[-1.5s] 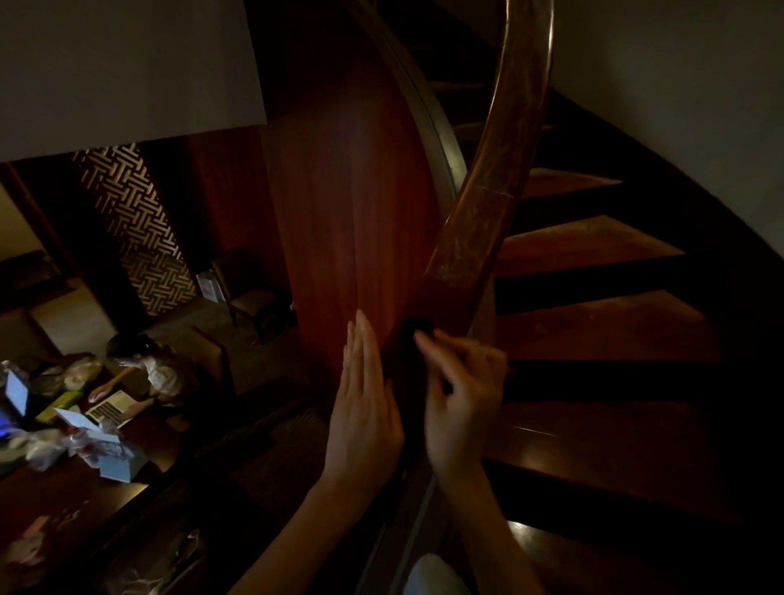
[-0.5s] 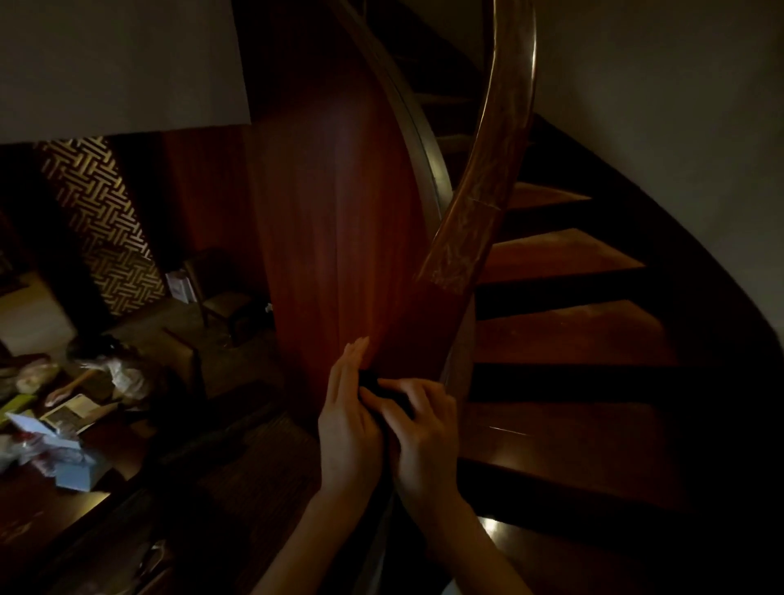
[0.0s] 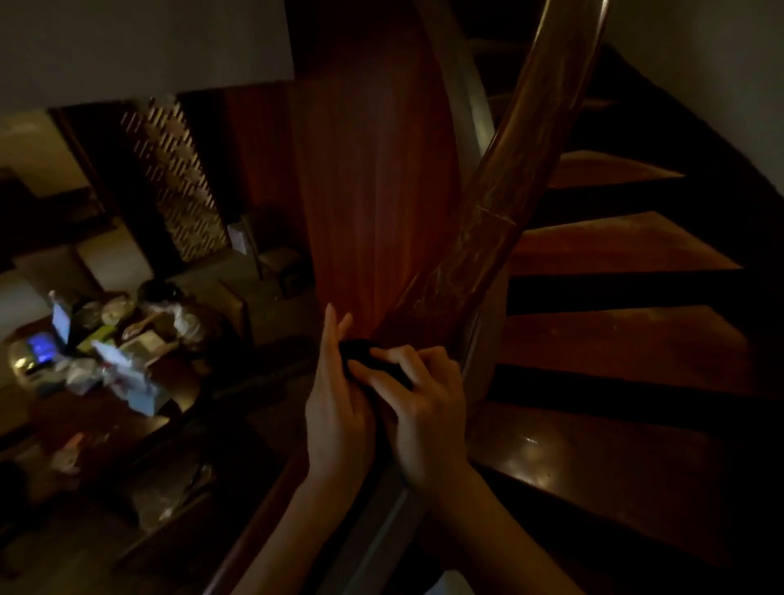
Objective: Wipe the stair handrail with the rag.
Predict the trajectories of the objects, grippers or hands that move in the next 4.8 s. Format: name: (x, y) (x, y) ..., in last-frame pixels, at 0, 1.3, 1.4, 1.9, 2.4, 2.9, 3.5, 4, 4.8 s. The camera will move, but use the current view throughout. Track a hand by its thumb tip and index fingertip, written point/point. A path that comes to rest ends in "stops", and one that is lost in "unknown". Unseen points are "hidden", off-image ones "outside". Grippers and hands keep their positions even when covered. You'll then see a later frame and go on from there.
dark rag: (365, 366) (294, 451) (293, 451) (293, 483) (375, 378) (365, 371) (401, 287) (366, 340) (424, 247)
left hand: (351, 361)/(319, 307) (317, 385)/(332, 373) (325, 382)/(336, 369) (324, 414)/(331, 401) (415, 265)/(418, 260) (417, 264)/(425, 259) (426, 252)/(432, 246) (379, 338)/(381, 322) (425, 247)/(432, 237)
right hand: (366, 372)/(362, 353) (378, 347)/(370, 356) (382, 349)/(374, 359) (386, 350)/(377, 357) (385, 344)/(378, 351) (384, 343)/(380, 354) (386, 345)/(379, 355) (388, 348)/(377, 355) (384, 343)/(378, 349)

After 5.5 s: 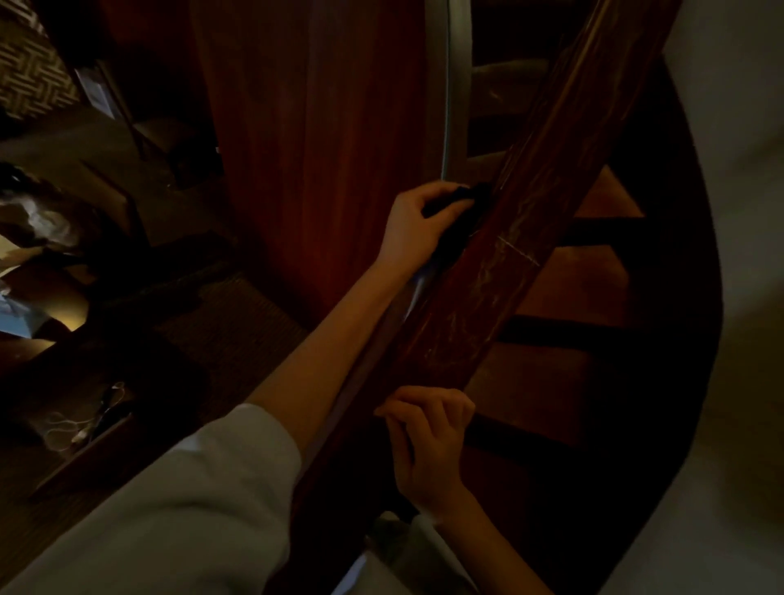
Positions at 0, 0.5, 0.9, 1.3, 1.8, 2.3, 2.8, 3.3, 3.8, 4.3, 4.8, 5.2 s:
dark rag: (458, 221) (364, 376) (449, 250) (369, 369) (583, 370) (607, 463) (413, 369) (501, 278) (519, 267) (505, 340) (469, 336) (439, 375)
left hand: (461, 206)/(472, 197) (376, 361)/(387, 342) (464, 229)/(477, 199) (373, 358)/(387, 340) (561, 351)/(590, 328) (483, 385)/(461, 315) (435, 447)/(363, 363) (429, 425)/(373, 361) (401, 364)/(397, 328) (368, 370)/(369, 340) (352, 385)/(340, 352) (336, 394)/(330, 358)
right hand: (392, 399)/(383, 397) (392, 401)/(378, 400) (392, 402)/(383, 397) (395, 404)/(380, 400) (568, 389)/(602, 331) (672, 395)/(695, 370) (389, 348)/(405, 336) (483, 238)/(500, 258) (512, 224)/(522, 249) (440, 208)/(452, 208) (422, 241)/(441, 240) (393, 306)/(403, 293)

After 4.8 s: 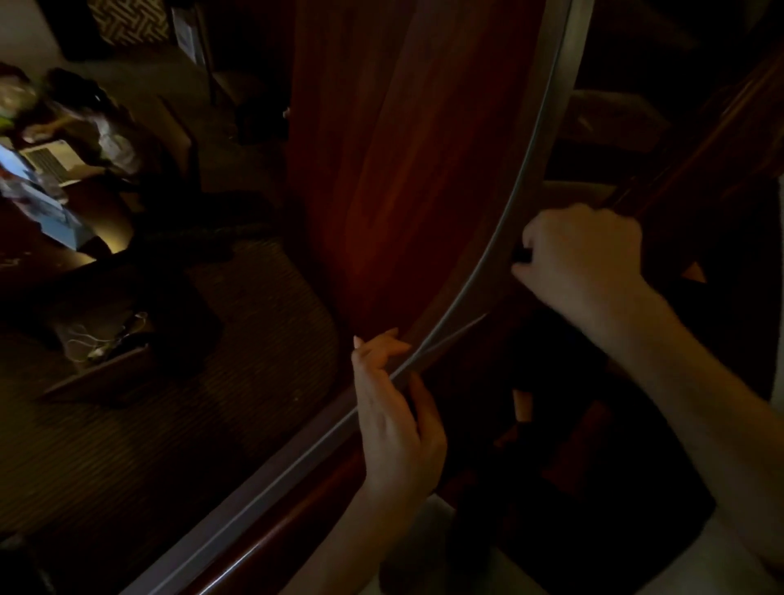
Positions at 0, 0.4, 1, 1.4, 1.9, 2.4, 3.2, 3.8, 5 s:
dark rag: (539, 362) (499, 394) (537, 383) (519, 410) (553, 412) (571, 359) (518, 444) (526, 392) (624, 364)
left hand: (406, 380)/(409, 344) (387, 385)/(402, 347) (418, 353)/(433, 375) (440, 354)/(442, 327) (515, 371)/(534, 318) (512, 361)/(529, 307) (489, 368)/(523, 312) (493, 367)/(524, 311) (497, 369)/(527, 316)
right hand: (510, 252)/(536, 255) (466, 310)/(480, 300) (516, 236)/(528, 247) (511, 377)/(520, 372) (556, 387)/(549, 392) (579, 337)/(571, 339) (465, 428)/(488, 425) (535, 361)/(544, 353) (587, 363)/(601, 347)

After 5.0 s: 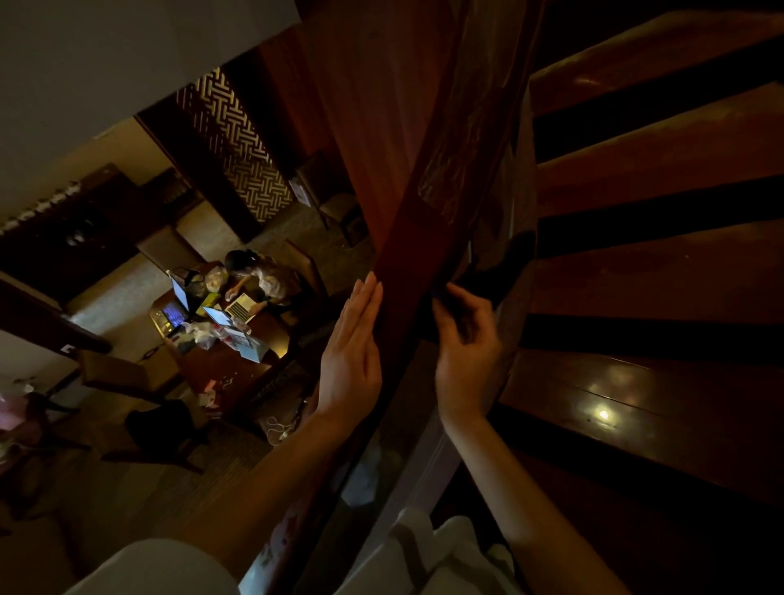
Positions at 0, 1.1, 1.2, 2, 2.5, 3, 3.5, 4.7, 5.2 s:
dark rag: (478, 292) (431, 363) (425, 393) (476, 249) (476, 284) (527, 153) (502, 252) (518, 170) (463, 314)
left hand: (369, 331)/(375, 283) (368, 334)/(377, 285) (368, 334)/(378, 283) (440, 297)/(445, 244) (444, 292)/(447, 243) (443, 293)/(450, 244) (442, 292)/(448, 244) (442, 292)/(448, 246) (441, 286)/(445, 246)
right hand: (439, 302)/(445, 285) (462, 279)/(455, 262) (477, 254)/(470, 237) (488, 231)/(488, 218) (470, 264)/(476, 254) (516, 135)/(521, 124) (529, 99)/(531, 88) (507, 166)/(517, 139) (484, 216)/(493, 187)

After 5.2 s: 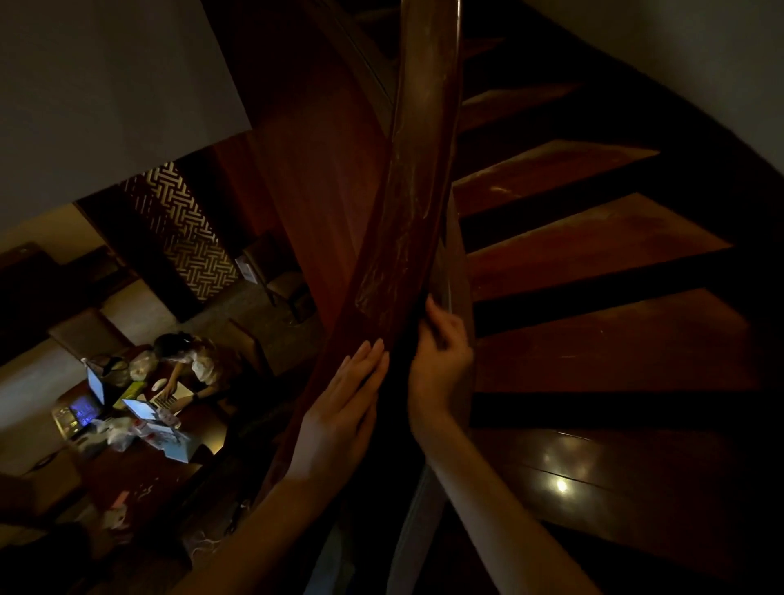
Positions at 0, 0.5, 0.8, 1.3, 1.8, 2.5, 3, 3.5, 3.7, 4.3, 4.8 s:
dark rag: (404, 417) (457, 274) (399, 437) (453, 246) (411, 367) (344, 355) (145, 308) (306, 355) (293, 370) (303, 338) (318, 368)
left hand: (381, 392)/(383, 350) (381, 390)/(386, 352) (380, 396)/(383, 354) (377, 393)/(384, 353) (377, 396)/(383, 354) (341, 372)/(340, 333) (122, 291)/(125, 277) (313, 370)/(302, 330) (301, 362)/(314, 334) (318, 334)/(318, 327) (330, 350)/(331, 342)
right hand: (418, 319)/(424, 295) (438, 271)/(444, 252) (407, 362)/(411, 343) (443, 242)/(451, 214) (416, 329)/(413, 308) (344, 332)/(357, 300) (300, 328)/(310, 323) (306, 338)/(314, 341) (312, 338)/(316, 340) (309, 333)/(305, 331) (319, 336)/(315, 334)

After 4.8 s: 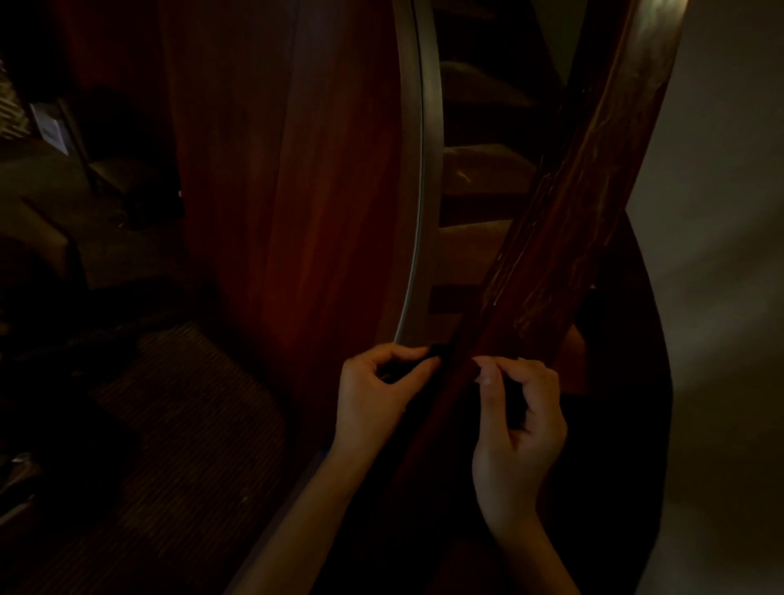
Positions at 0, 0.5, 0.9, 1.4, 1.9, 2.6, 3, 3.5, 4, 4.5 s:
dark rag: (410, 380) (439, 346) (473, 289) (447, 325) (491, 250) (513, 213) (489, 308) (565, 184) (505, 309) (527, 246)
left hand: (433, 360)/(432, 350) (457, 315)/(465, 317) (502, 239)/(504, 249) (465, 298)/(469, 302) (514, 212)/(516, 218) (533, 174)/(538, 181) (496, 285)/(497, 292) (573, 151)/(564, 102) (510, 280)/(521, 236) (530, 214)/(535, 174)
right hand: (490, 363)/(480, 358) (490, 363)/(484, 357) (483, 358)/(478, 355) (475, 357)/(463, 351) (458, 352)/(456, 347) (462, 355)/(456, 351) (472, 360)/(466, 354) (482, 362)/(475, 358) (497, 362)/(492, 357) (497, 360)/(493, 354)

